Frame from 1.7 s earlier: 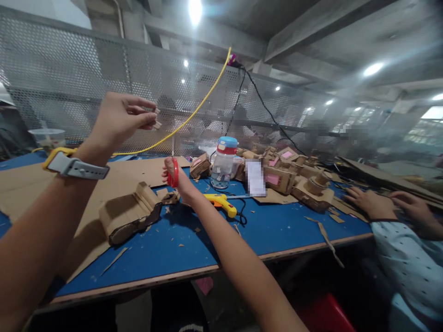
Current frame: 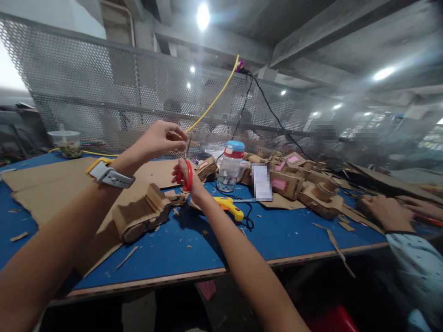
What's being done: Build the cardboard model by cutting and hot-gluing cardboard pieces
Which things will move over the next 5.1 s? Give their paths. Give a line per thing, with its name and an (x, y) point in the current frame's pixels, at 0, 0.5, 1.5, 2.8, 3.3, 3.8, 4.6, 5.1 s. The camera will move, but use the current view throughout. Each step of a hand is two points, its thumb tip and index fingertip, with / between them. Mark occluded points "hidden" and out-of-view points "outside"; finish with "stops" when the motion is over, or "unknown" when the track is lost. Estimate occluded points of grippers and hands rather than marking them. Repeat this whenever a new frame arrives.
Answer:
left hand: (187, 147)/(188, 143) (187, 151)/(190, 143) (189, 150)/(191, 141) (190, 150)/(190, 141) (189, 151)/(187, 143) (189, 154)/(185, 147) (189, 150)/(186, 153) (189, 152)/(186, 155)

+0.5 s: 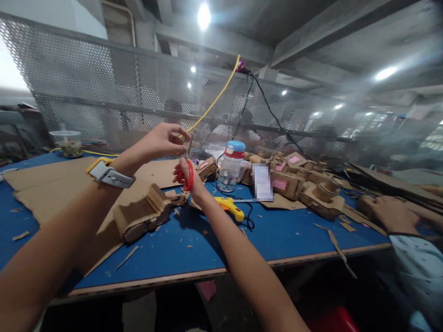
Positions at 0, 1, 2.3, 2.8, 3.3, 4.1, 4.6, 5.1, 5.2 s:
small cardboard piece: (187, 140) (188, 140) (186, 140) (186, 142) (187, 146) (187, 147) stops
left hand: (187, 151)/(191, 143) (190, 150)/(192, 141) (191, 150)/(191, 141) (189, 151)/(187, 143) (190, 154)/(186, 147) (190, 150)/(187, 153) stops

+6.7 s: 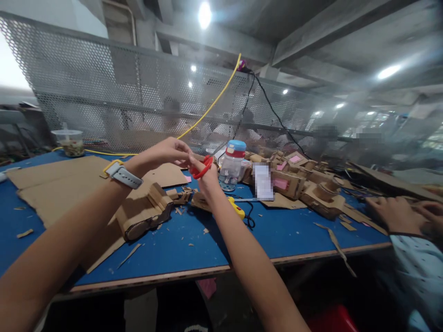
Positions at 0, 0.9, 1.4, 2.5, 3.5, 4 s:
red-handled scissors: (207, 161) (208, 160) (207, 158) (207, 160) (203, 161) (190, 167)
small cardboard piece: (191, 158) (193, 160) (192, 157) (188, 153) (189, 160) (191, 146)
left hand: (193, 160)/(192, 158) (193, 161)/(191, 162) (190, 161)/(189, 157) (190, 156)/(185, 156) (192, 158)/(188, 161) (194, 148)/(190, 149)
right hand: (188, 155)/(196, 158) (190, 158)/(202, 158) (188, 155)/(201, 157) (189, 155)/(200, 157) (184, 156)/(195, 160) (178, 156)/(179, 169)

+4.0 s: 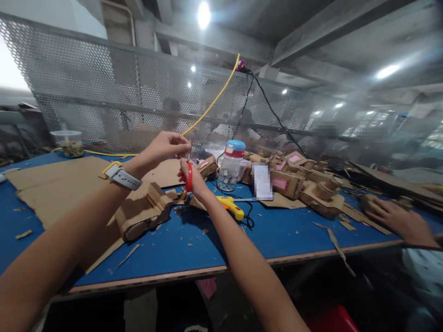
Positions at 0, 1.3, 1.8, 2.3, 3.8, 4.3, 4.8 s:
red-handled scissors: (190, 167) (191, 166) (191, 166) (191, 166) (202, 161) stops
small cardboard piece: (190, 147) (190, 146) (189, 147) (189, 151) (185, 155) (183, 169) (182, 171)
left hand: (193, 148)/(189, 149) (193, 151)/(188, 146) (191, 150)/(187, 147) (192, 152)/(190, 151) (189, 156)/(187, 149) (189, 177)/(188, 179) (186, 173)/(183, 174)
right hand: (177, 157)/(179, 169) (181, 155)/(182, 172) (181, 157)/(181, 173) (180, 157)/(181, 173) (189, 150)/(191, 159) (183, 167)/(191, 165) (184, 171)/(192, 169)

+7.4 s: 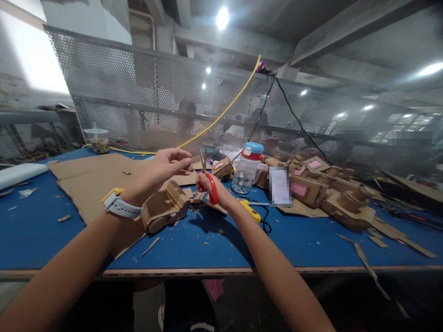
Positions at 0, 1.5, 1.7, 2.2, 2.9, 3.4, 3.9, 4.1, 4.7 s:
red-handled scissors: (208, 178) (201, 184) stops
right hand: (197, 171)/(197, 183) (188, 179)/(195, 193) stops

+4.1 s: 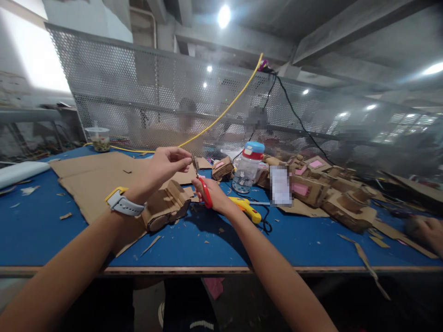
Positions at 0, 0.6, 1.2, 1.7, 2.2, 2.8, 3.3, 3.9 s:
red-handled scissors: (201, 182) (201, 182) (204, 178) (215, 171) (214, 170) (214, 171) (220, 170) (220, 168)
small cardboard piece: (193, 160) (193, 161) (186, 151) (202, 169) (204, 175) (199, 157) (206, 171) (204, 172)
left hand: (196, 162)/(193, 159) (196, 161)/(192, 159) (188, 153)/(187, 151) (203, 170)/(201, 166) (208, 177)/(204, 176) (204, 158)/(197, 154) (209, 173)/(206, 172) (206, 174)/(203, 177)
right hand: (188, 178)/(198, 193) (187, 178)/(195, 192) (188, 176)/(199, 181) (197, 173)/(208, 170) (199, 174)/(207, 172) (198, 172)/(207, 172) (201, 170)/(209, 169) (203, 168)/(211, 167)

